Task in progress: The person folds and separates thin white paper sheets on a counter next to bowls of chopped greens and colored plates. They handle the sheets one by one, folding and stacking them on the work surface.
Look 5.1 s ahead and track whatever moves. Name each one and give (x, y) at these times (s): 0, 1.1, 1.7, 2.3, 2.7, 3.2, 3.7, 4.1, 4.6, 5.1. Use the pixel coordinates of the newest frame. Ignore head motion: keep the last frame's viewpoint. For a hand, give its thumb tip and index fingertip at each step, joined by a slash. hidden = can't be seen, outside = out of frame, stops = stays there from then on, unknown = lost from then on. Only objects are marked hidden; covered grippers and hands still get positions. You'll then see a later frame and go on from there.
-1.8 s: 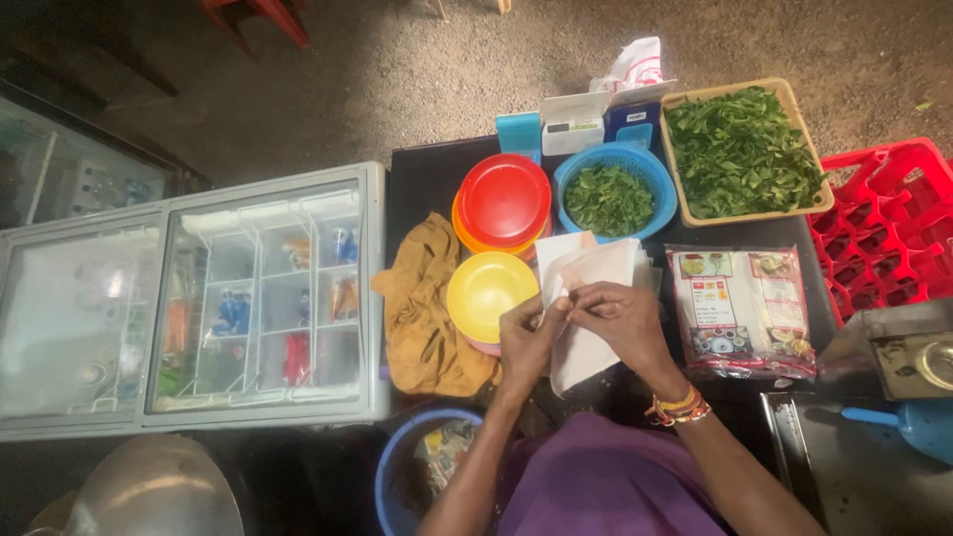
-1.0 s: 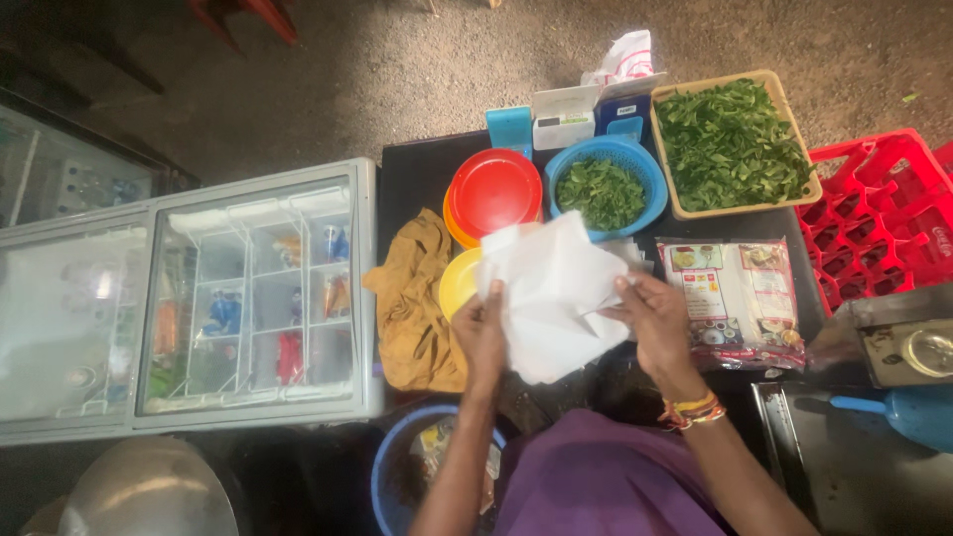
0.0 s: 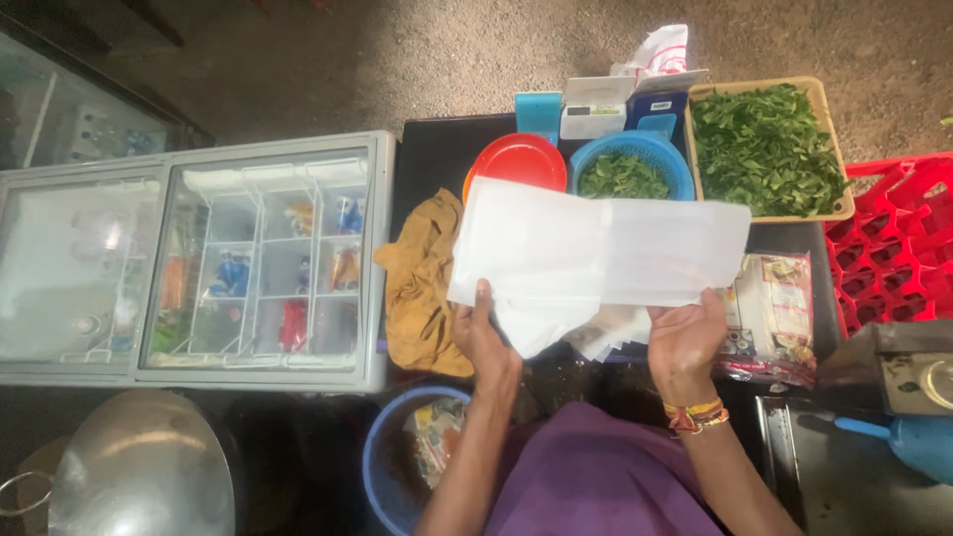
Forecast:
bunch of thin white sheets: (524, 261) (487, 265) (487, 265) (487, 265) (487, 265) (487, 265) (487, 265) (494, 270) (488, 284) (480, 274)
small bunch of thin white sheets: hidden hidden hidden hidden hidden hidden hidden hidden (498, 252) (586, 270)
long thin white sheet: (673, 253) (649, 303) (602, 322) (610, 354) (760, 306) (619, 261) (612, 284) (606, 273) (606, 273) hidden
left hand: (483, 284)/(477, 269) (572, 265)/(588, 240) (627, 286)/(623, 279) (629, 302)/(626, 317) (512, 230)/(516, 244) (633, 282)/(636, 274) (553, 284)/(545, 254) (469, 264)/(443, 256) (476, 256)/(461, 262) (539, 321)/(539, 313)
right hand: (712, 286)/(694, 255) (768, 268)/(745, 227) (745, 294)/(803, 260) (636, 319)/(640, 307) (847, 264)/(853, 276) (675, 282)/(661, 285) (638, 275)/(665, 263) (591, 269)/(605, 250) (551, 256)/(549, 243) (600, 267)/(584, 265)

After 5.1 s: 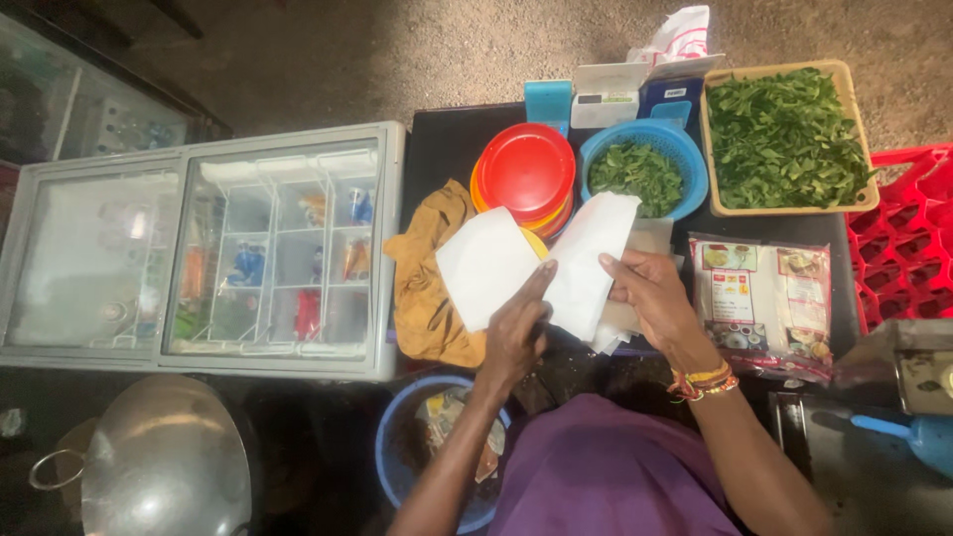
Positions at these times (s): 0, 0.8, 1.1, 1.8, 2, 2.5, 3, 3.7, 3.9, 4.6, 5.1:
small bunch of thin white sheets: (590, 264) (587, 284) (599, 284) (587, 297) (577, 310) (473, 271) (459, 280) (578, 268) (587, 267) (504, 265) (579, 261)
thin white sheet: hidden hidden hidden hidden hidden (728, 274) (611, 281) hidden hidden hidden hidden
left hand: (542, 315)/(542, 307) (571, 285)/(581, 273) (585, 301)/(587, 286) (571, 296)/(577, 309) (565, 294)/(574, 306) (439, 262)/(445, 255) (419, 278)/(424, 270) (553, 269)/(565, 278) (547, 263)/(560, 266) (465, 264)/(473, 255) (555, 266)/(540, 257)
right hand: (604, 261)/(588, 259) (588, 308)/(587, 300) (591, 304)/(599, 301) (580, 310)/(587, 291) (569, 316)/(577, 292) (741, 285)/(781, 283) (584, 313)/(596, 276) (568, 279)/(565, 274) (601, 277)/(600, 278) (587, 292)/(591, 274) (616, 253)/(615, 244)

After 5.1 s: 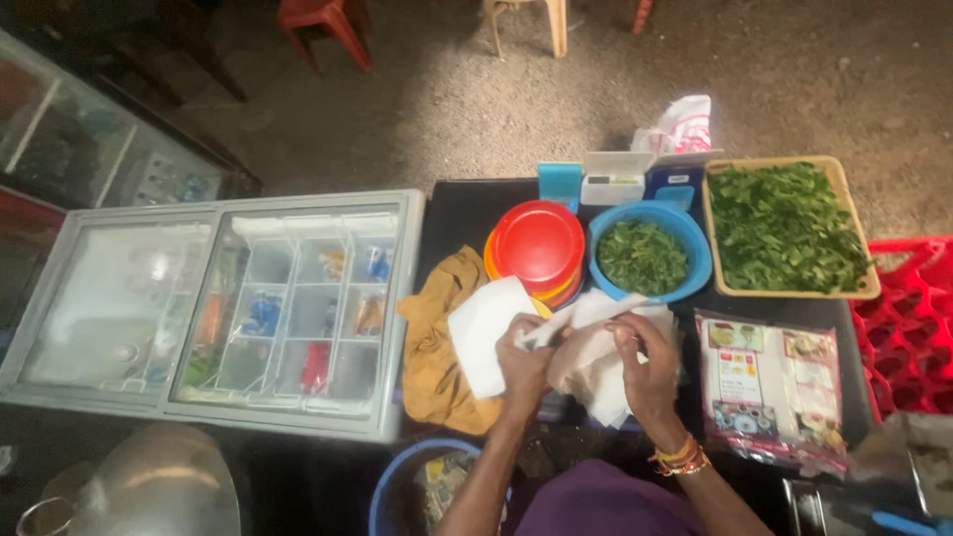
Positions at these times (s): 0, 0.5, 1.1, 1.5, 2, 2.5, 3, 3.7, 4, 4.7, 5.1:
bunch of thin white sheets: (487, 331) (487, 331) (487, 331) (487, 331) (487, 331) (487, 331) (487, 331) (487, 331) (487, 331) (481, 328) (559, 318)
small bunch of thin white sheets: (584, 335) (660, 346) (784, 402) (760, 411) (698, 390) (609, 340) (575, 342) (598, 368) (667, 340) (611, 341) hidden
thin white sheet: hidden hidden hidden hidden hidden (769, 361) (648, 351) hidden hidden hidden hidden
left hand: (560, 338)/(545, 329) (602, 361)/(610, 346) (620, 379)/(641, 363) (648, 423)/(644, 379) (675, 383)/(673, 375) (570, 327)/(574, 355) (517, 332)/(546, 332) (576, 360)/(582, 372) (529, 354)/(514, 338) (458, 348)/(452, 347) (523, 373)/(529, 356)
right hand: (620, 330)/(619, 319) (679, 349)/(673, 341) (811, 407)/(819, 397) (786, 414)/(786, 397) (696, 392)/(705, 387) (820, 384)/(809, 384) (603, 392)/(610, 364) (601, 383)/(604, 376) (686, 350)/(693, 346) (584, 384)/(592, 359) (611, 346)/(589, 339)

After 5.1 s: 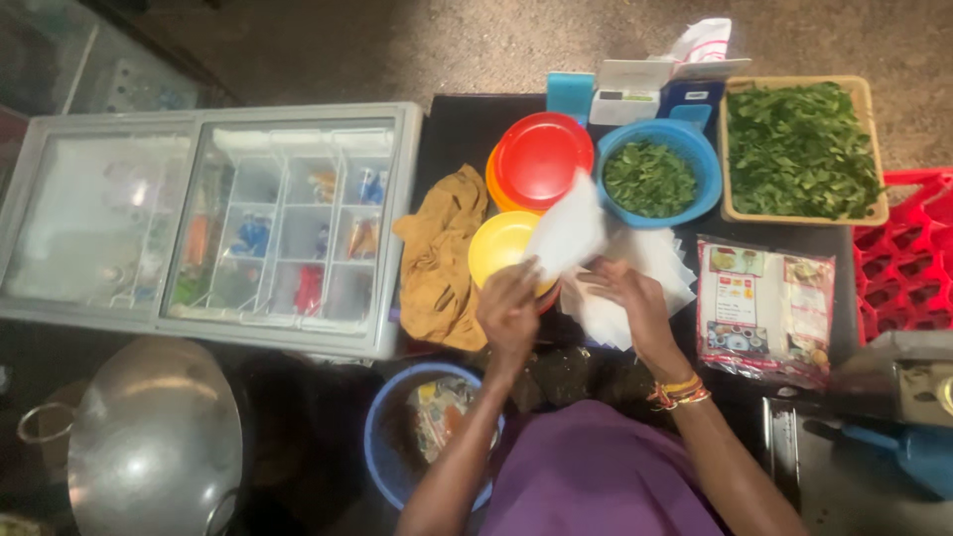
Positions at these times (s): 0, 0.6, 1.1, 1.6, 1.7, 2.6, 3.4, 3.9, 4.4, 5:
bunch of thin white sheets: (567, 234) (629, 284) (612, 286) (611, 287) (608, 289) (520, 267) (546, 258) (590, 251) (483, 261) (521, 259)
thin white sheet: hidden hidden hidden hidden hidden (700, 252) (645, 260) hidden hidden hidden
thin white sheet: hidden hidden hidden hidden hidden hidden hidden hidden (716, 221) (618, 245)
left hand: (528, 287)/(535, 271) (583, 324)/(573, 263) (592, 285)/(596, 278) (586, 277)/(586, 273) (593, 288)/(577, 278) (496, 258)/(496, 249) (531, 254)/(525, 251) (565, 252)/(568, 257) (459, 257)/(463, 258) (504, 253)/(508, 250)
right hand: (618, 264)/(595, 259) (630, 291)/(625, 284) (596, 302)/(623, 310) (610, 306)/(614, 278) (609, 297)/(620, 278) (755, 238)/(749, 229) (625, 264)/(632, 246) (611, 280)/(609, 276) (674, 263)/(683, 259) (589, 265)/(584, 252)

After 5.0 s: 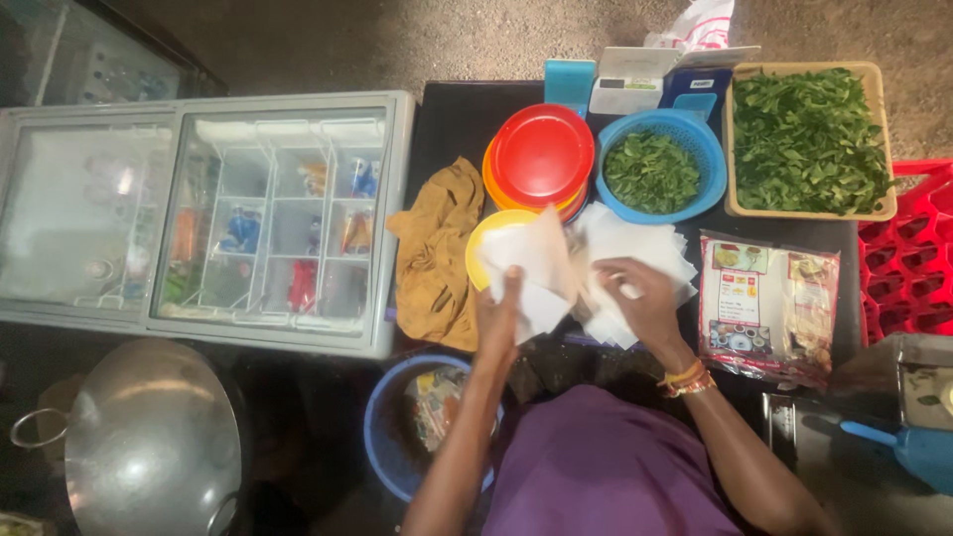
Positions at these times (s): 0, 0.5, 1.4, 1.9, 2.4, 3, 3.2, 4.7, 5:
bunch of thin white sheets: (530, 274) (604, 280) (497, 288) (559, 285) (601, 289) (515, 293) (526, 292) (642, 301) (640, 306)
left hand: (512, 270)/(516, 264) (582, 277)/(596, 294) (458, 282)/(475, 280) (544, 290)/(552, 295) (565, 285)/(572, 286) (478, 291)/(489, 284) (487, 295)/(500, 290) (619, 309)/(622, 301) (621, 308)/(618, 292)
right hand: (602, 281)/(597, 267) (598, 306)/(608, 306) (608, 307)/(623, 302) (590, 321)/(594, 300) (657, 298)/(659, 287) (612, 316)/(602, 294) (606, 318)/(603, 293) (626, 330)/(632, 315) (619, 338)/(635, 315)

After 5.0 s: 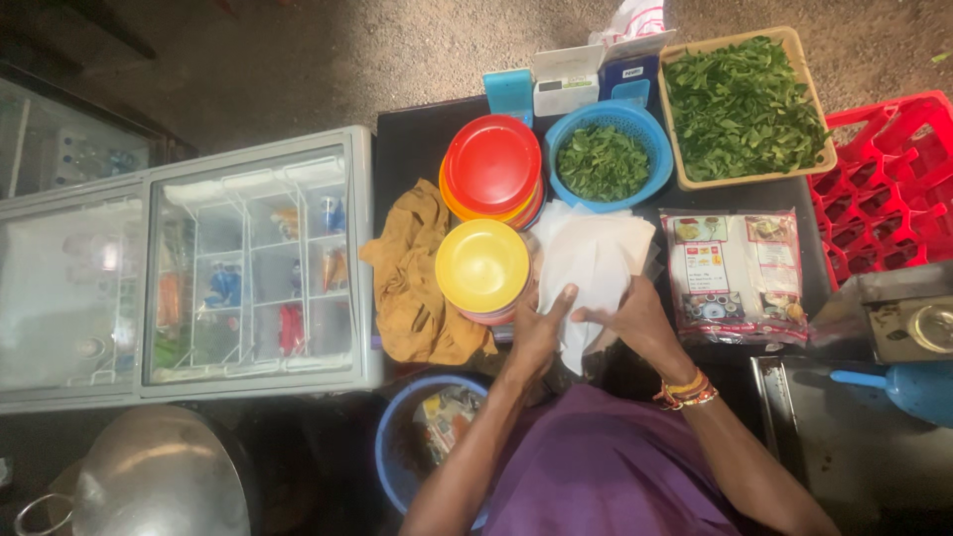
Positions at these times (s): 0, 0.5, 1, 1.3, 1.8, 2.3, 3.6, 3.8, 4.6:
bunch of thin white sheets: (593, 283) (595, 287) (458, 277) (439, 285) (518, 266) (513, 268) (543, 255) (549, 257) (463, 266)
thin white sheet: hidden hidden (708, 253) (588, 265) (593, 251) hidden hidden hidden hidden
left hand: (574, 287)/(572, 273) (580, 301)/(586, 298) (429, 282)/(433, 274) (409, 291)/(415, 284) (499, 275)/(508, 273) (484, 271)/(492, 270) (523, 271)/(533, 275) (534, 273)/(545, 274) (429, 278)/(441, 266)
right hand: (579, 317)/(591, 293) (581, 303)/(603, 283) (712, 249)/(723, 232) (576, 289)/(582, 273) (535, 296)/(532, 272) (650, 254)/(644, 251) (536, 297)/(540, 275) (542, 301)/(543, 289) (711, 230)/(706, 211)

